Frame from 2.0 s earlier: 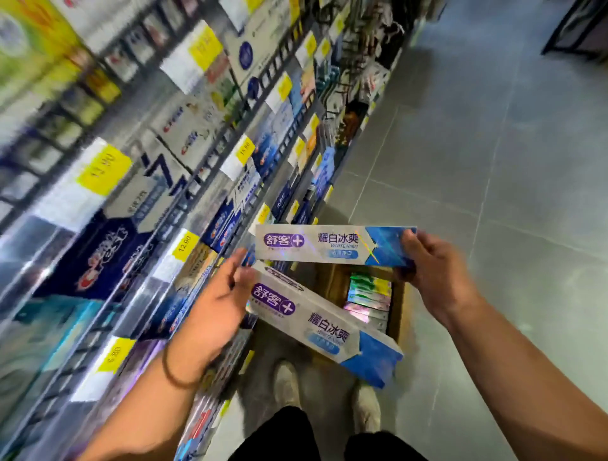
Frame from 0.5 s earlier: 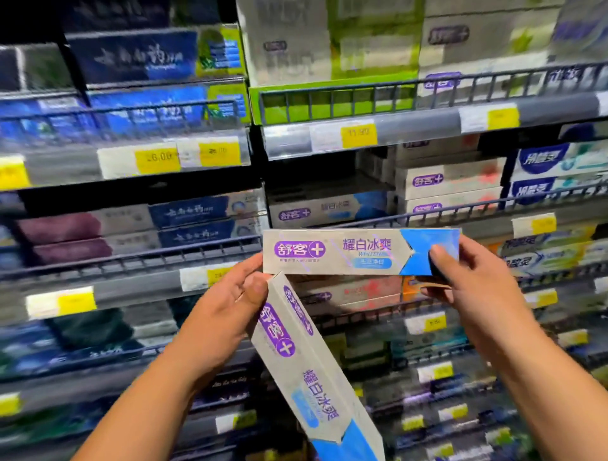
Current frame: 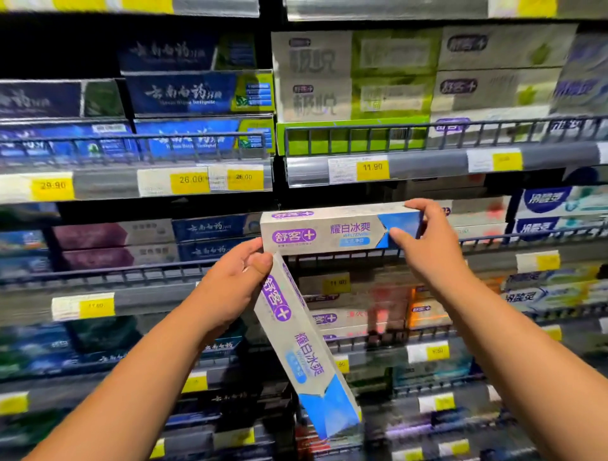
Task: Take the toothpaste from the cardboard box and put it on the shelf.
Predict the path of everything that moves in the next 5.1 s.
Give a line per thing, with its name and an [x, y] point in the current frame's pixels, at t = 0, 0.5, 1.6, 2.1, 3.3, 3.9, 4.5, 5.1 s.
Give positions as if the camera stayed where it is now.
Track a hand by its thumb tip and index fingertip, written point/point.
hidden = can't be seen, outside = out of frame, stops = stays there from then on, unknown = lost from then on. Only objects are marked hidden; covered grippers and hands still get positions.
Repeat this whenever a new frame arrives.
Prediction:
white and blue toothpaste box: [340, 229] [337, 232] [337, 246] stops
white and blue toothpaste box: [304, 347] [316, 343] [323, 266] [330, 231] [326, 225] [320, 224] [325, 221] [325, 211]
left hand: [277, 254]/[286, 243] [301, 254]/[305, 246] [250, 213]/[259, 210] [281, 229]/[265, 209] [302, 236]/[298, 213] [302, 237]/[295, 207] [300, 245]/[296, 219] [320, 270]/[308, 237]
right hand: [391, 229]/[404, 205] [388, 235]/[395, 220] [408, 230]/[389, 249] [397, 231]/[415, 199] [386, 223]/[395, 200] [390, 227]/[396, 198] [407, 251]/[412, 219] [450, 295]/[462, 264]

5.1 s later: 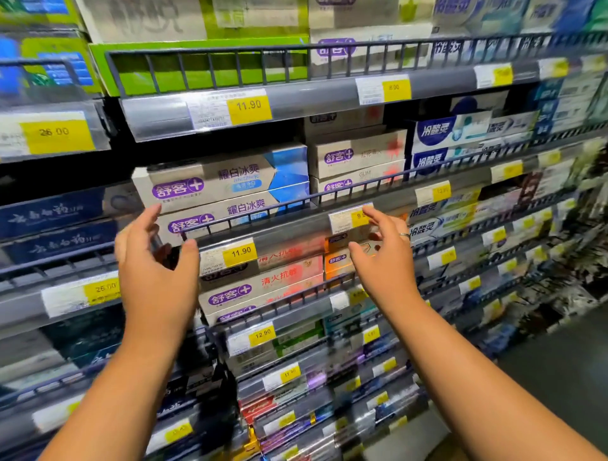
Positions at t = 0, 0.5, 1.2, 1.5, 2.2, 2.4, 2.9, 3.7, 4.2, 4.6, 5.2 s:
dark blue toothpaste box: hidden hidden outside outside outside outside outside [539, 459] [584, 377] outside [529, 257]
dark blue toothpaste box: hidden hidden outside outside outside outside outside outside [552, 393] [572, 362] [495, 324]
left hand: [203, 242]/[179, 204] [457, 275]/[437, 241] [550, 369]/[548, 348] [535, 424]/[538, 408] outside outside outside [514, 437]/[508, 413] [542, 354]/[535, 338] [552, 312]/[552, 298] [470, 266]/[449, 235]
right hand: [356, 241]/[363, 207] [483, 271]/[495, 243] [575, 371]/[597, 359] [568, 452]/[591, 446] outside outside outside outside outside outside [592, 262]/[603, 250]

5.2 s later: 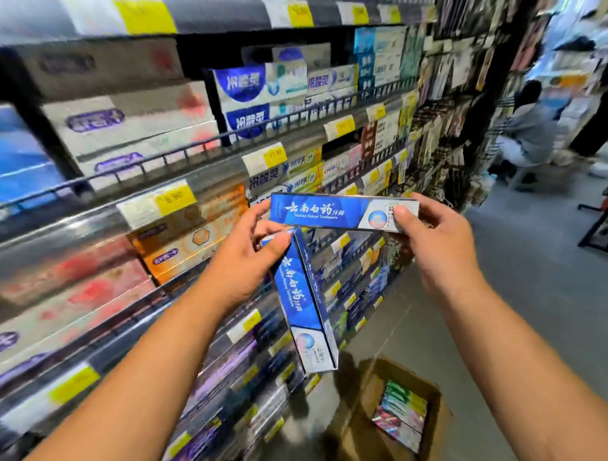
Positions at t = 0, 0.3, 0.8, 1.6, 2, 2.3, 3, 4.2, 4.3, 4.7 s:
dark blue toothpaste box: [344, 213] [220, 229] outside hidden hidden outside outside outside stops
dark blue toothpaste box: [304, 299] [138, 380] hidden hidden hidden hidden hidden hidden hidden hidden
left hand: [284, 237]/[267, 204] [138, 274]/[132, 218] outside unknown
right hand: [390, 207]/[400, 193] [291, 211]/[314, 201] outside/[17, 228] unknown

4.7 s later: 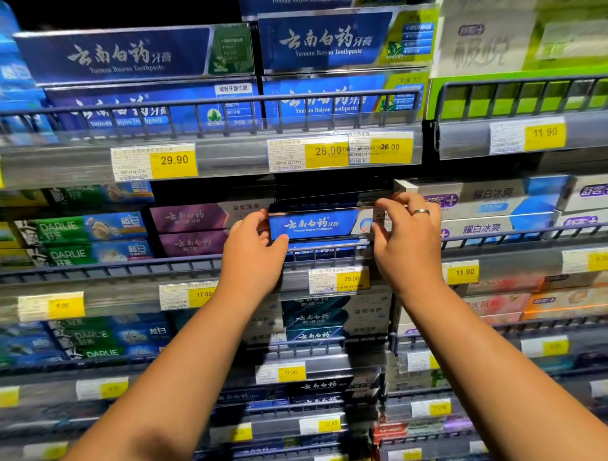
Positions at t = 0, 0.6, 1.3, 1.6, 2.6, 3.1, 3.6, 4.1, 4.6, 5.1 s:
dark blue toothpaste box: [326, 222] [338, 220] stops
left hand: [283, 234]/[269, 209] [338, 250]/[332, 208] outside outside outside outside outside outside outside outside
right hand: [375, 223]/[379, 203] [401, 250]/[414, 218] outside outside outside outside outside outside outside outside

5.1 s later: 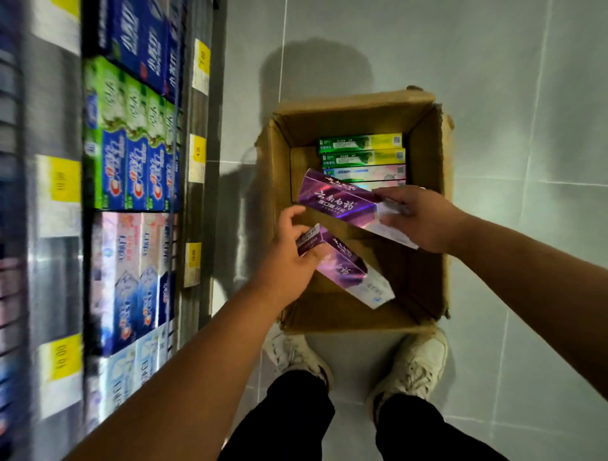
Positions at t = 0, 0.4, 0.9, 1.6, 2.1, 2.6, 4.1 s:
purple and white toothpaste box: [356, 207] [353, 164] hidden hidden hidden hidden hidden
left hand: [326, 247]/[304, 204] [258, 227]/[190, 139] unknown
right hand: [381, 212]/[370, 188] [424, 157]/[441, 113] unknown

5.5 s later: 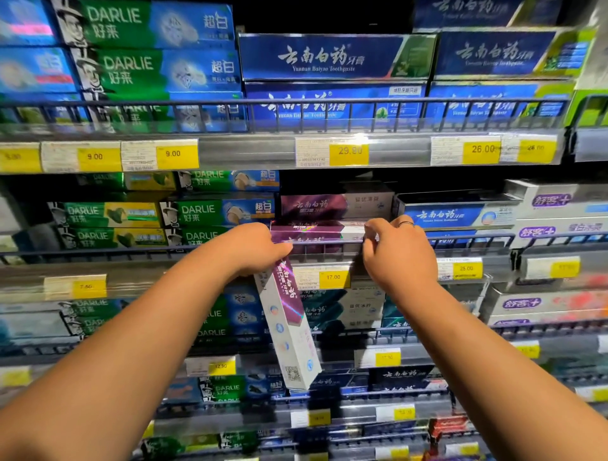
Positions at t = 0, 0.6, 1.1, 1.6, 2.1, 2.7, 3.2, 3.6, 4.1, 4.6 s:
purple and white toothpaste box: [325, 234] [323, 239] [337, 245] [337, 245] [337, 245] [337, 245] [337, 245] hidden hidden hidden
purple and white toothpaste box: [288, 321] [291, 318] [305, 249] [332, 213] [331, 217] [329, 216] [355, 227] hidden hidden hidden
left hand: [290, 243]/[262, 257] [288, 253]/[277, 231] [238, 213]/[248, 210] [280, 207]/[269, 202] [282, 214]/[271, 206] [292, 220]/[268, 197] [540, 305]/[520, 254] outside outside outside
right hand: [370, 236]/[369, 227] [361, 242]/[370, 230] [355, 244]/[363, 233] [379, 216]/[391, 196] [378, 222]/[383, 204] [380, 232]/[389, 200] [546, 296]/[574, 264] outside outside outside

